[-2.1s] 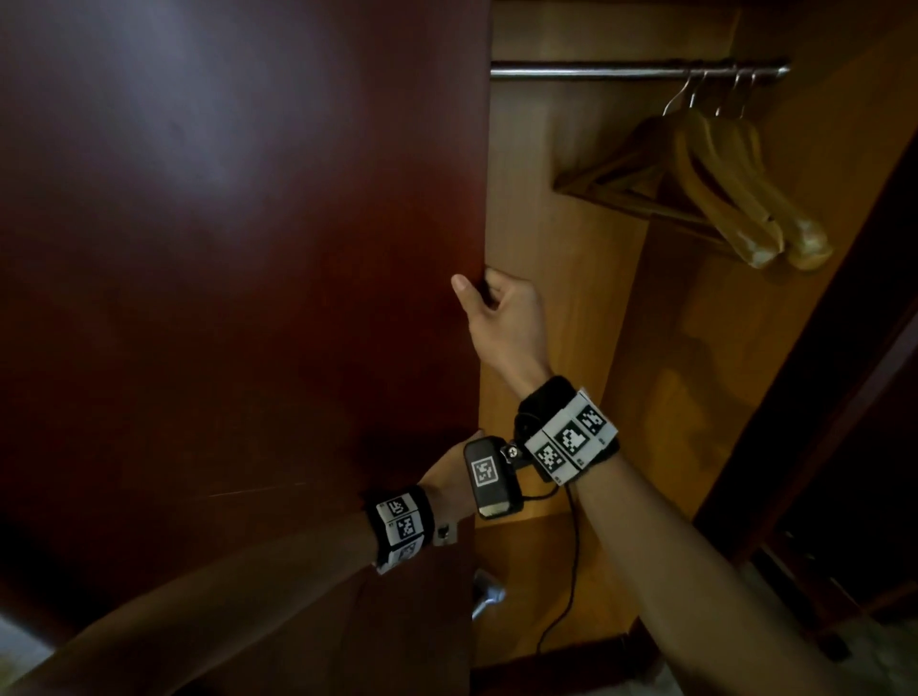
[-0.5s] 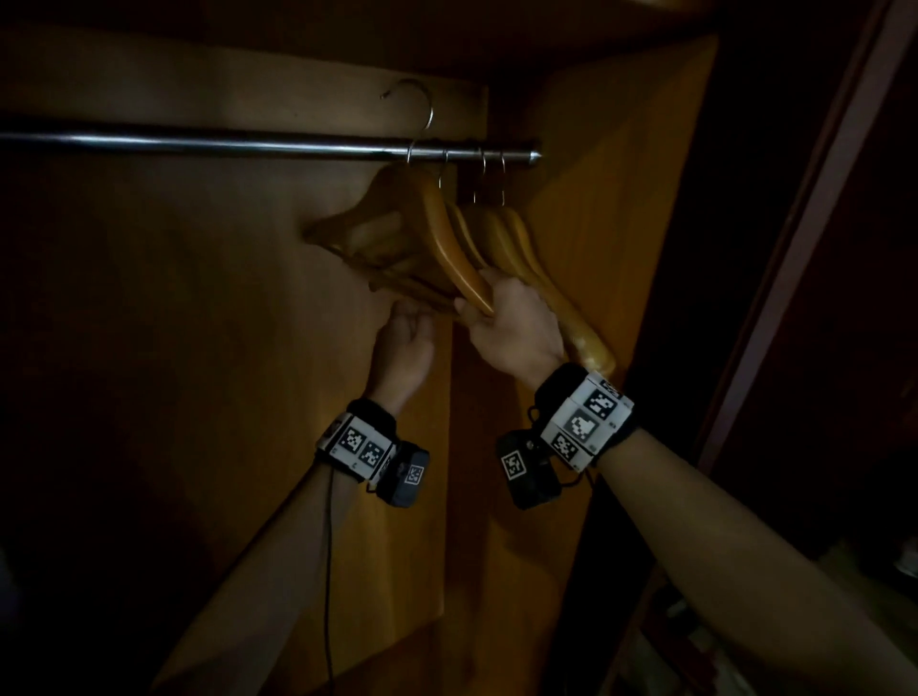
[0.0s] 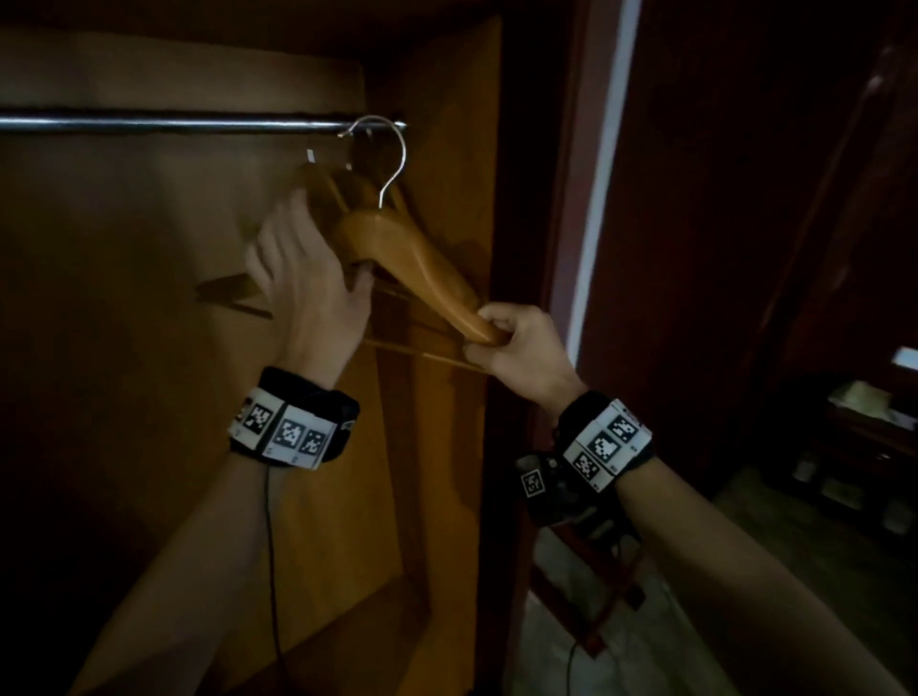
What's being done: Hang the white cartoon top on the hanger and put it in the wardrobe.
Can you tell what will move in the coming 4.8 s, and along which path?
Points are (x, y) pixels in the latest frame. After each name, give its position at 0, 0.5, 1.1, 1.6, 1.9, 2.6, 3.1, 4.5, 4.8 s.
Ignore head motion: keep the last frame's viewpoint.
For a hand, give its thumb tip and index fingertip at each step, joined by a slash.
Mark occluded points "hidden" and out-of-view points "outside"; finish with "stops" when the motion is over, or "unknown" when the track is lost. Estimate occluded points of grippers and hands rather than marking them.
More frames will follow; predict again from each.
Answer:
wooden hanger: (384, 265) (777, 458) outside hidden hidden hidden hidden hidden hidden
left hand: (376, 270)/(321, 209) (806, 483)/(789, 427) outside outside unknown
right hand: (473, 358)/(476, 353) (845, 440)/(814, 457) outside unknown

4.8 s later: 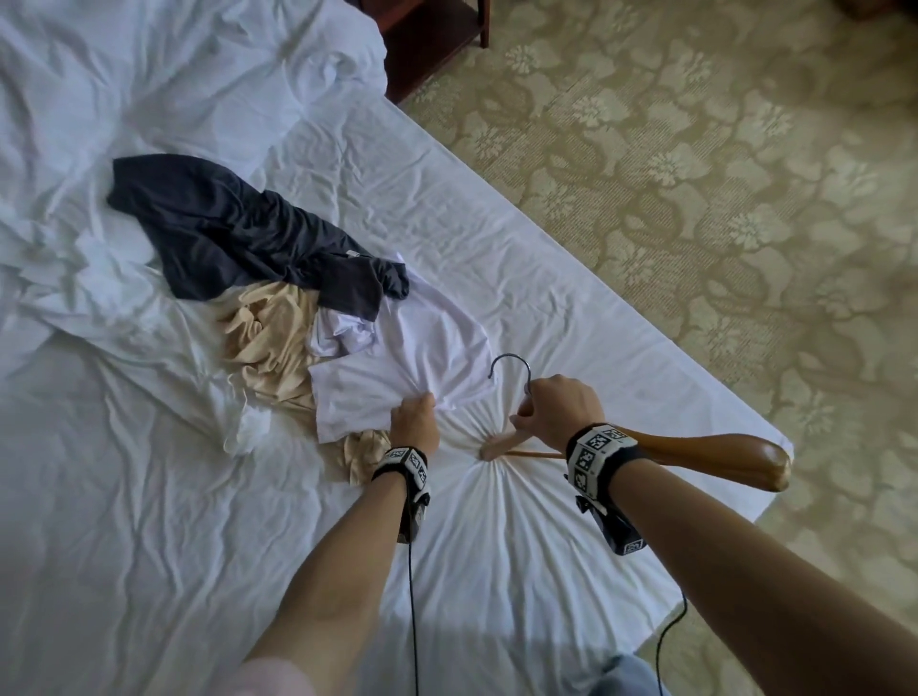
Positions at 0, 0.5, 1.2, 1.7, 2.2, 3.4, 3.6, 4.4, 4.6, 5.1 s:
wooden hanger: (617, 445) (615, 464) (503, 693) outside hidden hidden hidden hidden hidden hidden
white cartoon print top: (404, 356) (395, 367) outside hidden hidden hidden hidden hidden hidden hidden
left hand: (423, 415)/(430, 409) (427, 429)/(420, 453) outside unknown
right hand: (518, 414)/(532, 413) (515, 446)/(528, 440) (462, 672)/(460, 640) outside unknown

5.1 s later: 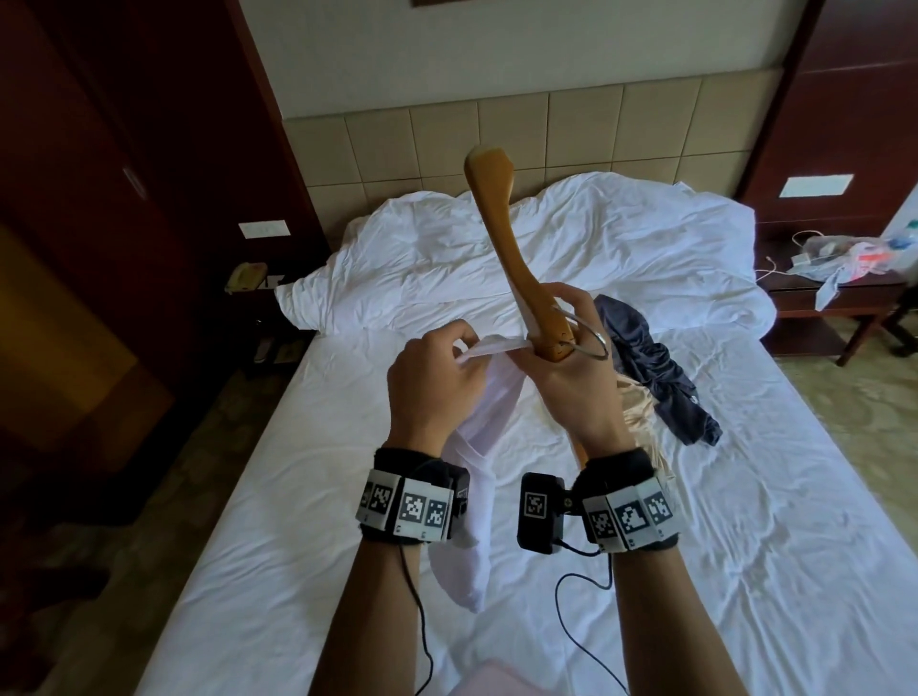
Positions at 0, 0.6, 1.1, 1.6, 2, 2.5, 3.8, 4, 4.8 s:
wooden hanger: (542, 316) (541, 385) (529, 401) (502, 375) (535, 371) (521, 374) (507, 380) (503, 380) (424, 383)
white cartoon print top: (480, 445) (446, 520) (418, 497) (401, 409) (466, 403) (465, 412) (478, 442) (473, 455) (434, 460)
left hand: (483, 346)/(472, 356) (384, 379)/(383, 403) (379, 375)/(378, 387) (485, 330)/(478, 348) (419, 313)/(408, 277) (461, 328)/(481, 326) (494, 321)/(469, 379) (481, 319)/(451, 381) (426, 305)/(409, 337)
right hand: (511, 345)/(538, 300) (571, 342)/(558, 391) (547, 351)/(532, 395) (518, 331)/(486, 350) (548, 333)/(546, 364) (525, 323)/(523, 378) (523, 308)/(500, 372) (532, 306)/(473, 347) (446, 413)/(443, 422)

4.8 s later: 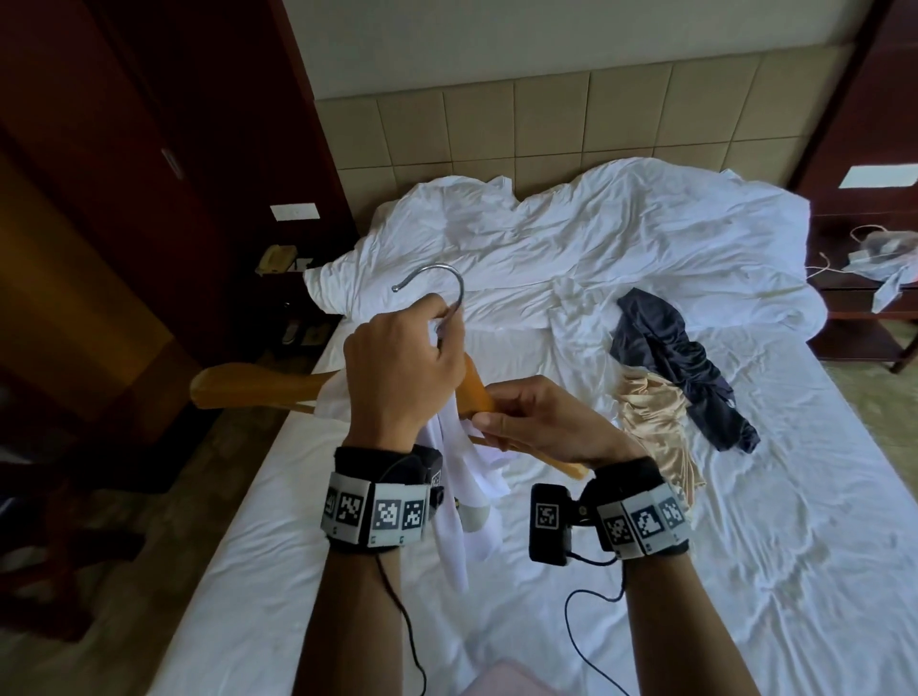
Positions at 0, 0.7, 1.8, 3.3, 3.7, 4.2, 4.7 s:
wooden hanger: (452, 385) (407, 352) (379, 364) (392, 371) (468, 387) (457, 403) (449, 409)
white cartoon print top: (459, 466) (455, 482) (480, 476) (483, 478) (503, 479) (500, 470) (491, 461)
left hand: (457, 303)/(438, 335) (346, 286)/(368, 331) (320, 301)/(330, 353) (347, 307)/(353, 362) (436, 312)/(442, 346) (440, 327)/(456, 339) (467, 329)/(440, 385)
right hand: (473, 417)/(469, 424) (528, 415)/(525, 422) (613, 352)/(618, 375) (587, 349)/(595, 371) (503, 363)/(511, 399) (514, 319)/(485, 322) (576, 309)/(513, 304)

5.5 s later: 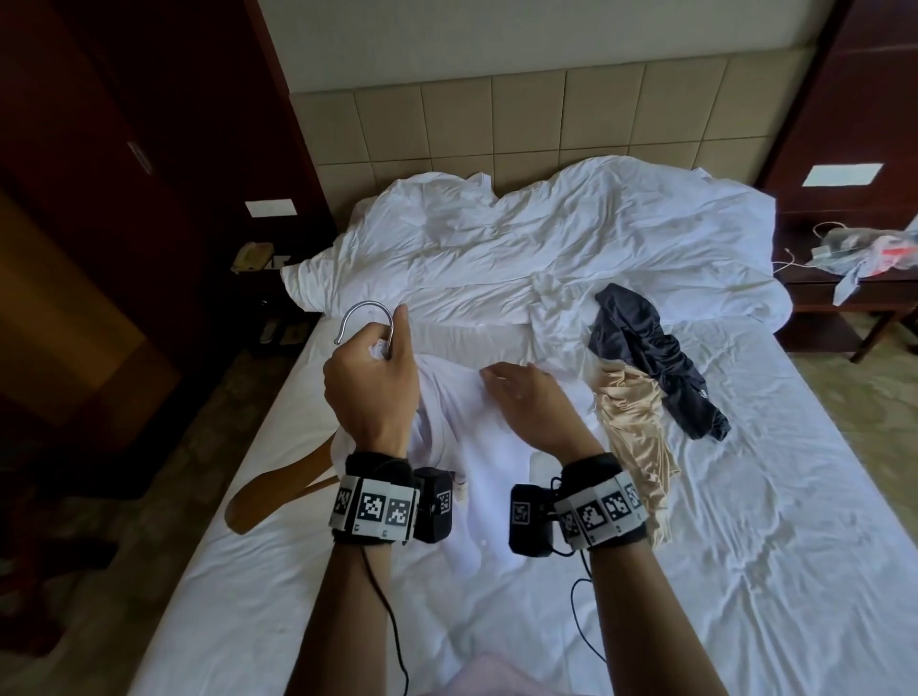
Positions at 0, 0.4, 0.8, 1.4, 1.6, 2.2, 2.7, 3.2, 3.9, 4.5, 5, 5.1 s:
wooden hanger: (409, 402) (396, 399) (416, 399) (426, 402) (443, 406) (480, 395) (501, 374) (510, 367) (513, 368) (480, 366) (473, 358) (437, 354)
white cartoon print top: (480, 445) (469, 440) (477, 450) (476, 458) (475, 471) (486, 459) (470, 419) (459, 429) (460, 433) (456, 459) (479, 477) (471, 476)
left hand: (402, 309)/(394, 371) (373, 309)/(368, 370) (407, 309)/(398, 370) (423, 309)/(408, 372) (446, 316)/(438, 369) (406, 320)/(467, 353) (334, 344)/(350, 367) (322, 336)/(346, 358) (361, 331)/(375, 372) (413, 313)/(424, 330) (403, 292)/(423, 351) (360, 291)/(392, 344)
right hand: (485, 376)/(485, 396) (504, 349)/(497, 341) (504, 360)/(486, 367) (478, 345)/(479, 391) (449, 361)/(461, 405) (481, 340)/(526, 392) (504, 319)/(545, 380) (516, 315)/(552, 376) (521, 313)/(520, 333) (500, 320)/(518, 368) (522, 322)/(542, 376) (538, 327)/(559, 374)

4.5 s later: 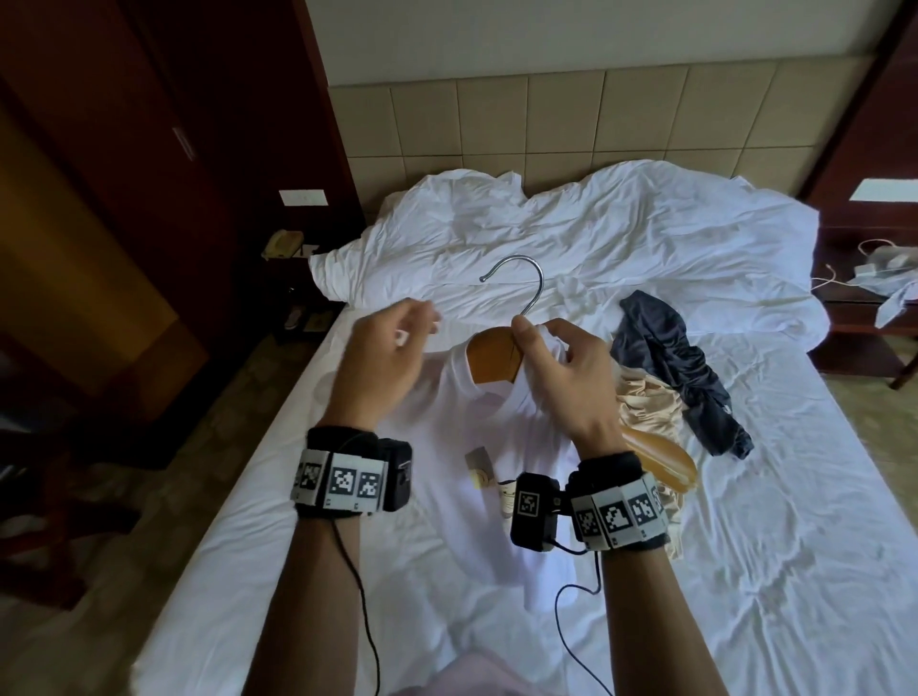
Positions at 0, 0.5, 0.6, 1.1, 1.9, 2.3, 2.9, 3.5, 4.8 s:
wooden hanger: (496, 362) (490, 353) (455, 347) (380, 336) (472, 364) (498, 383) (565, 362) (572, 364) (546, 351)
white cartoon print top: (466, 452) (489, 472) (480, 470) (457, 464) (467, 490) (486, 507) (493, 485) (504, 475) (502, 477)
left hand: (434, 304)/(443, 322) (425, 283)/(441, 343) (383, 279)/(411, 334) (290, 284)/(340, 319) (408, 295)/(434, 332) (458, 318)/(471, 371) (448, 328)/(446, 382) (386, 349)/(398, 377) (480, 333)/(471, 375)
right hand: (520, 317)/(535, 366) (542, 320)/(559, 376) (558, 326)/(577, 375) (635, 339)/(601, 374) (520, 313)/(512, 345) (513, 321)/(531, 392) (612, 290)/(622, 374) (622, 291)/(617, 379) (585, 284)/(581, 367)

